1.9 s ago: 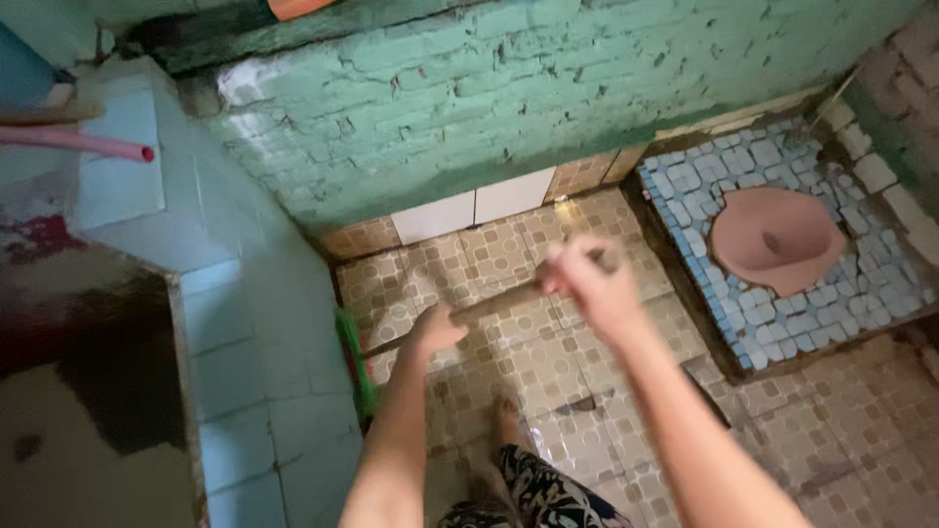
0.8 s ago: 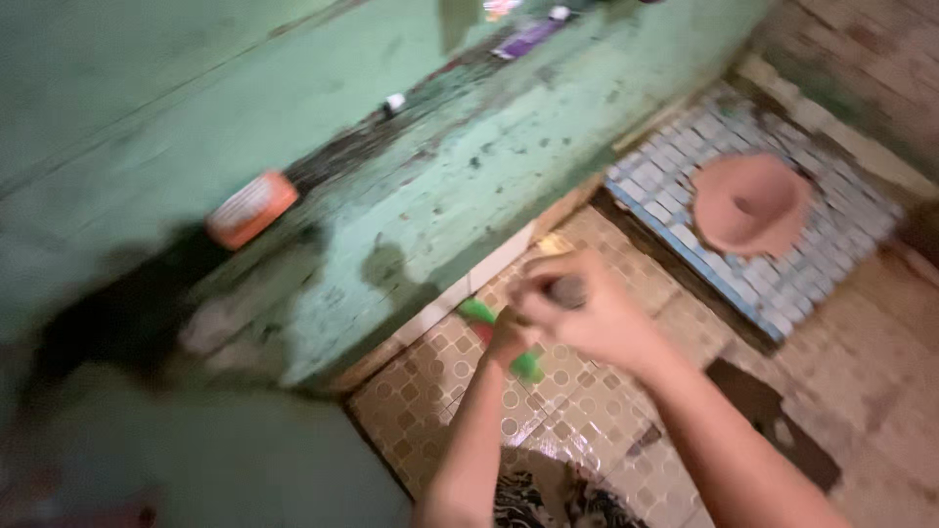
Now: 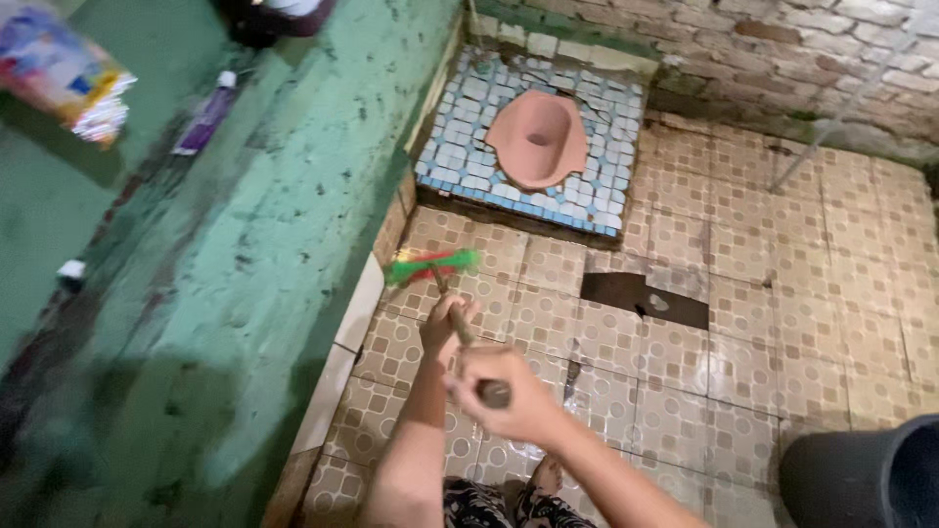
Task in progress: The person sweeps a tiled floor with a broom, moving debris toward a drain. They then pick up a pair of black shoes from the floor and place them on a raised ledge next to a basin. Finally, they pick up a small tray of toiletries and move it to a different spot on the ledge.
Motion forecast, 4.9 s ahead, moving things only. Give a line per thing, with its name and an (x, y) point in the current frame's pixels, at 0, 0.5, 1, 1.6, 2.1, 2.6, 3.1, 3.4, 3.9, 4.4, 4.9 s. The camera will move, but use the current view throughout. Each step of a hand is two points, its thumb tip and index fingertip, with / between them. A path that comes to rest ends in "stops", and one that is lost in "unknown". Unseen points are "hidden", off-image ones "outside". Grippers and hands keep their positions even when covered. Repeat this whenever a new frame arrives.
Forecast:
wooden-handled broom with green and red head: (456, 320) (587, 341) (751, 291) (718, 277) (834, 274) (809, 248) (775, 215) (649, 199) (604, 159) (523, 181) (512, 172)
left hand: (481, 309)/(473, 315) (584, 369)/(593, 361) (708, 328)/(699, 321) (658, 306)/(664, 304) (785, 330)/(766, 320) (754, 289)/(746, 289) (741, 258)/(730, 263) (612, 236)/(604, 236) (585, 201)/(566, 191) (502, 207)/(499, 217) (492, 202)/(488, 212)
right hand: (449, 381)/(478, 394) (631, 317)/(657, 341) outside (857, 237)/(862, 256) outside outside (878, 110)/(879, 133) (748, 110)/(752, 137) (718, 27)/(723, 57) (609, 74)/(616, 105) (600, 60)/(607, 88)

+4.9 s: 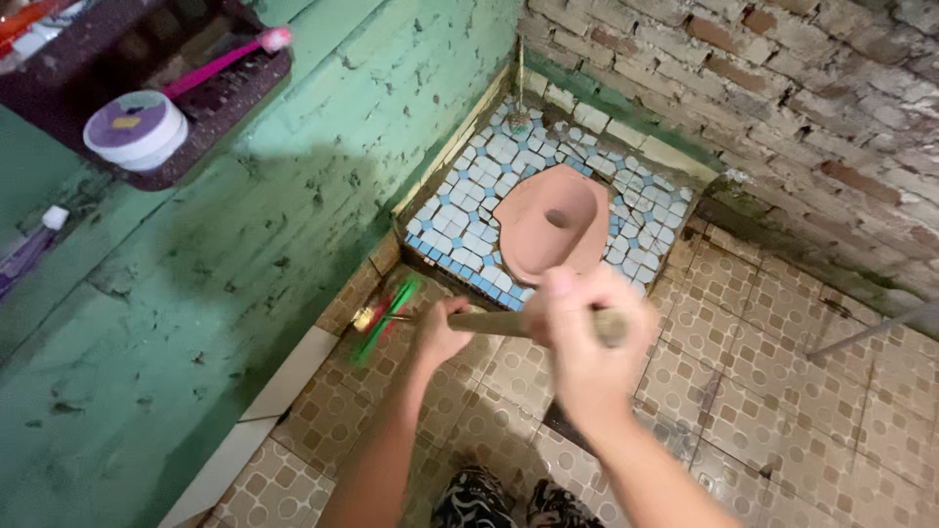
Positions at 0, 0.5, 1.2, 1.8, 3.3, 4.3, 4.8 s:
wooden-handled broom with green and red head: (469, 321) (455, 334) (679, 401) outside outside outside outside
left hand: (472, 317)/(464, 327) (457, 330)/(446, 335) (707, 433)/(674, 425) outside outside outside outside
right hand: (559, 282)/(560, 320) (517, 311)/(521, 341) outside outside outside unknown

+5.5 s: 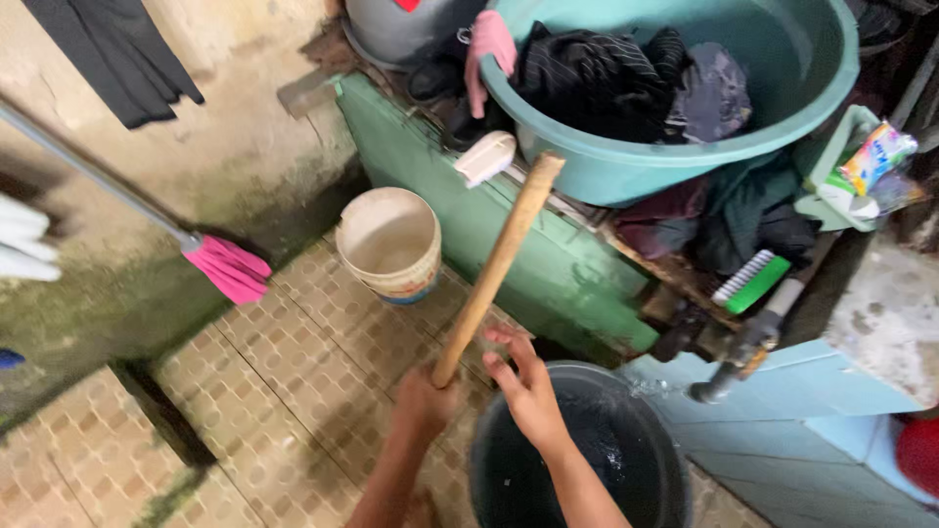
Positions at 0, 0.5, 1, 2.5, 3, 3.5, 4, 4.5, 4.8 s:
wooden-handled broom with green and red head: (448, 364) (361, 316) (223, 257) (451, 186) (489, 158) stops
dark brown cloth: (555, 352) (555, 352) (555, 352) (555, 352) (555, 352) (532, 389) (527, 342) (522, 331) (541, 312)
left hand: (452, 373)/(447, 369) (418, 332)/(408, 339) (334, 285)/(337, 282) (459, 211)/(453, 194) (480, 340)/(483, 330) (449, 370)/(452, 362) (457, 370)/(466, 352) (511, 334)/(512, 309) (526, 307)/(534, 286)
right hand: (489, 356)/(488, 340) (379, 290)/(395, 286) (223, 243)/(237, 229) (476, 322)/(476, 319) (491, 386)/(493, 385) (495, 389)/(508, 389) (509, 351)/(510, 346) (559, 310)/(565, 293) (526, 335)/(580, 319)

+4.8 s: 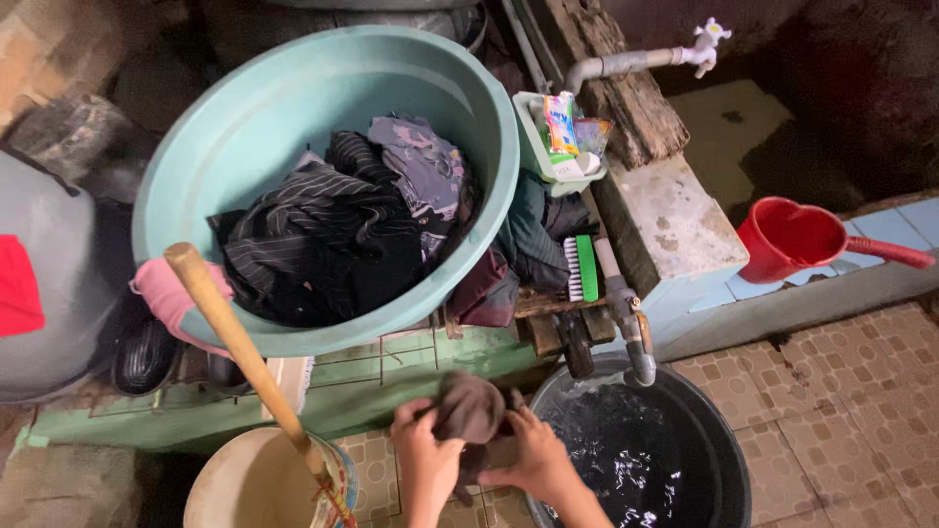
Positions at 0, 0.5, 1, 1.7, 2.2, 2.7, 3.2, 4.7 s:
dark brown cloth: (472, 422) (531, 268) (522, 241) (535, 212) (528, 209) (509, 187) (525, 179) (714, 218)
pale green tray of toiletries: (559, 141) (559, 141) (559, 141) (558, 105) (651, 61) (733, 188) (728, 186) outside
left hand: (458, 440)/(444, 412) (590, 288)/(540, 224) (565, 250)/(534, 224) (579, 255)/(534, 226) (573, 234)/(523, 211) (551, 201)/(506, 171) (563, 214)/(534, 184) outside
right hand: (486, 464)/(509, 395) (526, 280)/(519, 276) (534, 166)/(540, 164) (580, 146)/(581, 158) (684, 105)/(672, 119) (724, 257)/(708, 268) (689, 243)/(665, 257) outside

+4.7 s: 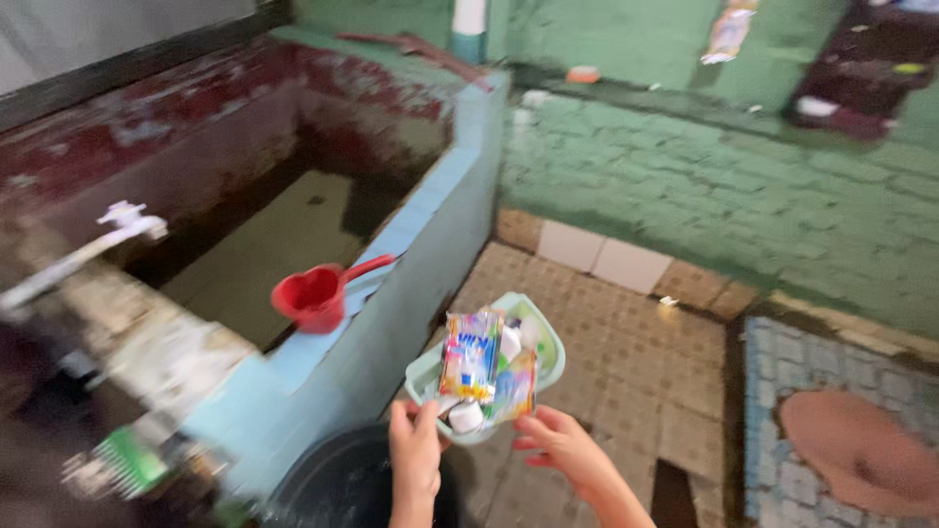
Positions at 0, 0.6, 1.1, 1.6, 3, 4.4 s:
pale green tray of toiletries: (484, 367) (579, 256) (540, 147) (540, 104) (498, 133) (505, 83)
pink hose piece: (411, 48) (411, 48) (411, 48) (411, 48) (406, 37) (388, 3)
brown hose piece: (443, 56) (443, 56) (443, 56) (443, 56) (418, 28) (394, 8)
left hand: (432, 404)/(426, 406) (527, 261)/(520, 267) (500, 142)/(494, 148) (496, 91)/(495, 99) (435, 50)/(405, 39) (464, 54)/(456, 61)
right hand: (525, 413)/(516, 418) (643, 250)/(639, 260) (584, 156)/(586, 164) (575, 108)/(575, 116) (535, 144)/(534, 140) (531, 91)/(530, 97)

